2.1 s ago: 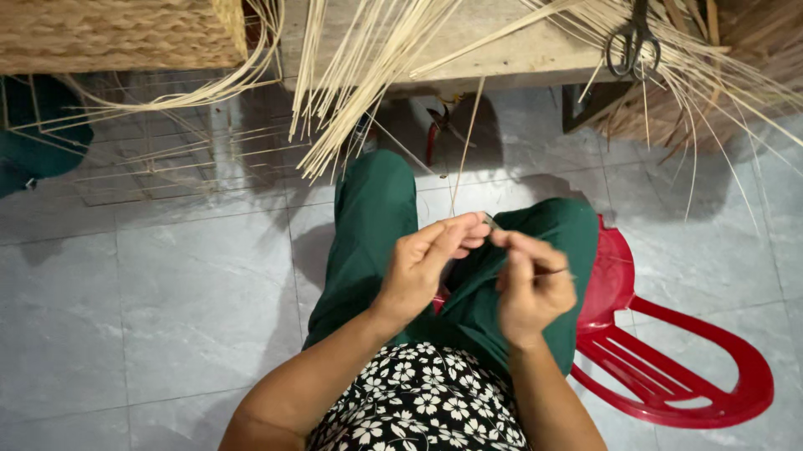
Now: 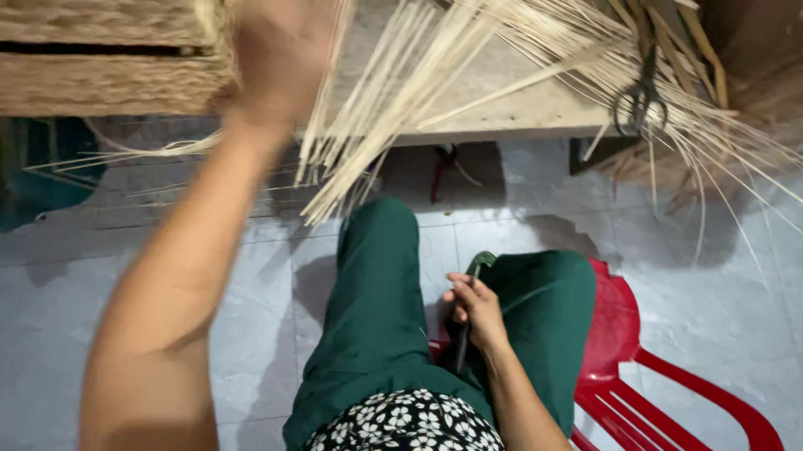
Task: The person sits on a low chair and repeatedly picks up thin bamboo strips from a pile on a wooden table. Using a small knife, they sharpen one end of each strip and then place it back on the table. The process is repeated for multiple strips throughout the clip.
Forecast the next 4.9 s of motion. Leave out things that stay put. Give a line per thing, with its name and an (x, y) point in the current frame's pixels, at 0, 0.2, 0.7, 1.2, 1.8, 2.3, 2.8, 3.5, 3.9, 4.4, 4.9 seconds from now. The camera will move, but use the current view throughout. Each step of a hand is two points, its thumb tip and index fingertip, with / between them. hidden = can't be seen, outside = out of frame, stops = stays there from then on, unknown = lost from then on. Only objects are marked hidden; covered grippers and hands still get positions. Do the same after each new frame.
small knife: (465, 328) (458, 338) (457, 345) (461, 345) (477, 312) (525, 320) (556, 311) (522, 326) (506, 343) (480, 410) (483, 415)
thin bamboo strip: (514, 85) (514, 85) (514, 85) (547, 76) (521, 192) (548, 291) (488, 305) (448, 303) (381, 315) hidden hidden
left hand: (293, 10)/(286, 5) (451, 126)/(453, 118) (440, 115)/(440, 112) (454, 103)/(447, 102) (434, 245)/(439, 242) (379, 318)/(387, 316) (308, 293)/(309, 291) (325, 283)/(320, 278) (356, 296)/(352, 281) (454, 353)/(456, 335) (467, 357)/(469, 347)
right hand: (457, 283)/(450, 277) (444, 294)/(434, 291) (438, 307)/(429, 304) (444, 304)/(434, 300) (484, 297)/(465, 282) (534, 290)/(521, 261) (583, 289)/(568, 263) (531, 293)/(515, 266) (513, 318)/(490, 292) (493, 396)/(489, 324) (497, 393)/(482, 336)

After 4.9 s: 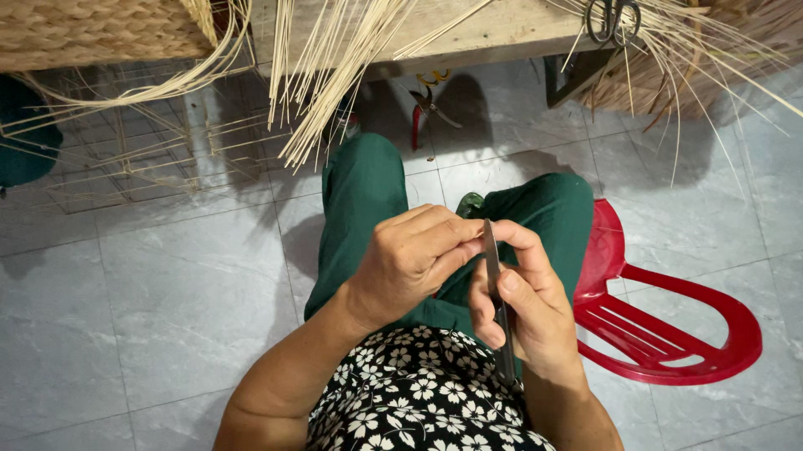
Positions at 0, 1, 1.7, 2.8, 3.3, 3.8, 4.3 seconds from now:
small knife: (497, 298) (494, 295) (491, 288) (494, 285) (483, 296) (500, 240) (544, 231)
thin bamboo strip: hidden hidden hidden hidden hidden (483, 211) (527, 192)
left hand: (478, 242)/(479, 228) (475, 235)/(480, 224) (475, 230)/(477, 224) (477, 227)/(482, 219) (474, 236)/(470, 215) (427, 255)/(417, 248) (380, 299)/(369, 287)
right hand: (509, 273)/(490, 229) (503, 270)/(490, 228) (499, 261)/(489, 221) (500, 253)/(490, 215) (479, 259)/(479, 218) (496, 228)/(525, 184) (540, 208)/(555, 180)

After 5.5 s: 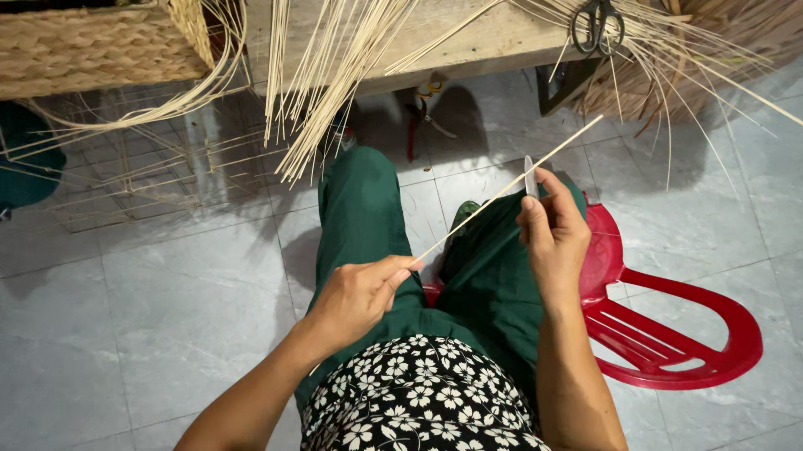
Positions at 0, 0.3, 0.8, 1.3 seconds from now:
small knife: (532, 207) (540, 201) (590, 213) (510, 221)
thin bamboo strip: (502, 192) (489, 204) (406, 265) (315, 206)
left hand: (404, 272)/(419, 263) (395, 280)/(407, 272) (360, 282)/(375, 278) (322, 177)/(338, 177)
right hand: (527, 199)/(537, 173) (533, 194)/(542, 169) (583, 180)/(593, 159) (508, 193)/(499, 183)

